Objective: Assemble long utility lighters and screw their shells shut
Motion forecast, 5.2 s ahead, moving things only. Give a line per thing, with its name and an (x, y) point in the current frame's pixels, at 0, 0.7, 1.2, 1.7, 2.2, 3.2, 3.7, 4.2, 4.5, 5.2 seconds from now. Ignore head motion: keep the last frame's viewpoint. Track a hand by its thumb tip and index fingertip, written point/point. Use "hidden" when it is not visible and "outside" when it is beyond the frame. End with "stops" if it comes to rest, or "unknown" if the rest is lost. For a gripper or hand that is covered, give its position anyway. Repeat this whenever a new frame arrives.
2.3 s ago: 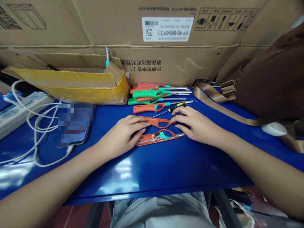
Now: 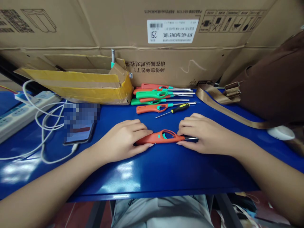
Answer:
right hand: (179, 142)/(182, 141) (173, 140)/(176, 135) (177, 140)/(178, 138) (179, 142)/(180, 141) (178, 142)/(182, 141) (178, 141)/(182, 140) (178, 140)/(181, 140) (178, 140)/(181, 140) (178, 140)/(181, 139) (178, 139)/(184, 137)

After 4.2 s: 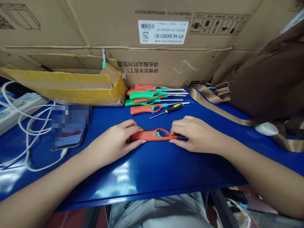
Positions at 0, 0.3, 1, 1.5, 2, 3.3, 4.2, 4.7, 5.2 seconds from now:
orange long utility lighter body: (154, 136) (154, 136) (158, 137) (160, 147) (160, 143) (155, 140) (152, 136) (155, 142) (157, 148)
orange lighter shell half: (151, 135) (151, 135) (155, 136) (157, 147) (156, 142) hidden hidden hidden hidden
left hand: (145, 140)/(145, 134) (145, 140)/(144, 133) (145, 142)/(146, 139) (155, 153)/(151, 152) (151, 135)/(156, 142) (146, 147)/(152, 141) (147, 144)/(150, 142) (149, 148)/(153, 143) (148, 154)/(156, 148)
right hand: (172, 140)/(175, 140) (172, 139)/(175, 139) (172, 138)/(178, 137) (163, 155)/(166, 147) (163, 153)/(159, 136) (167, 142)/(171, 140) (168, 140)/(169, 136) (167, 147)/(172, 142) (179, 114)/(174, 109)

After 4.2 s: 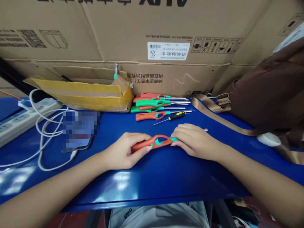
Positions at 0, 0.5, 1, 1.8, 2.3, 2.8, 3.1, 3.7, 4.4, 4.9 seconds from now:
orange long utility lighter body: (157, 142) (159, 148) (161, 154) (165, 152) (166, 152) (169, 153) (169, 153) (179, 158) stops
black and yellow screwdriver: (173, 117) (173, 117) (173, 120) (181, 122) (183, 120) (189, 115) (184, 119) (198, 124) (189, 128) (184, 133)
left hand: (152, 149)/(154, 147) (154, 153)/(157, 149) (152, 159)/(159, 154) (144, 158)/(148, 151) (147, 157)/(150, 150) (146, 158)/(154, 151) (146, 159)/(154, 151) (158, 158)/(161, 141) (155, 151)/(157, 153) (156, 152)/(157, 154)
right hand: (171, 146)/(172, 143) (170, 153)/(175, 148) (182, 121)/(177, 116) (187, 125)/(183, 122) (188, 124)/(187, 121) (190, 113)/(194, 117) (185, 118)/(189, 121) (200, 108)/(206, 128) (192, 115)/(197, 130) (184, 120)/(195, 138)

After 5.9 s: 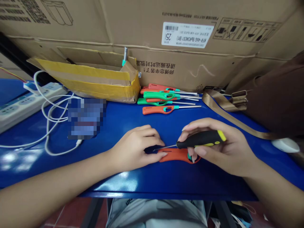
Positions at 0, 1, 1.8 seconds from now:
black and yellow screwdriver: (194, 141) (201, 141) (200, 142)
left hand: (166, 155)/(166, 148) (168, 164)/(171, 152) (168, 164)/(171, 152)
right hand: (192, 148)/(187, 131) (193, 152)/(195, 135) (191, 152)/(194, 138)

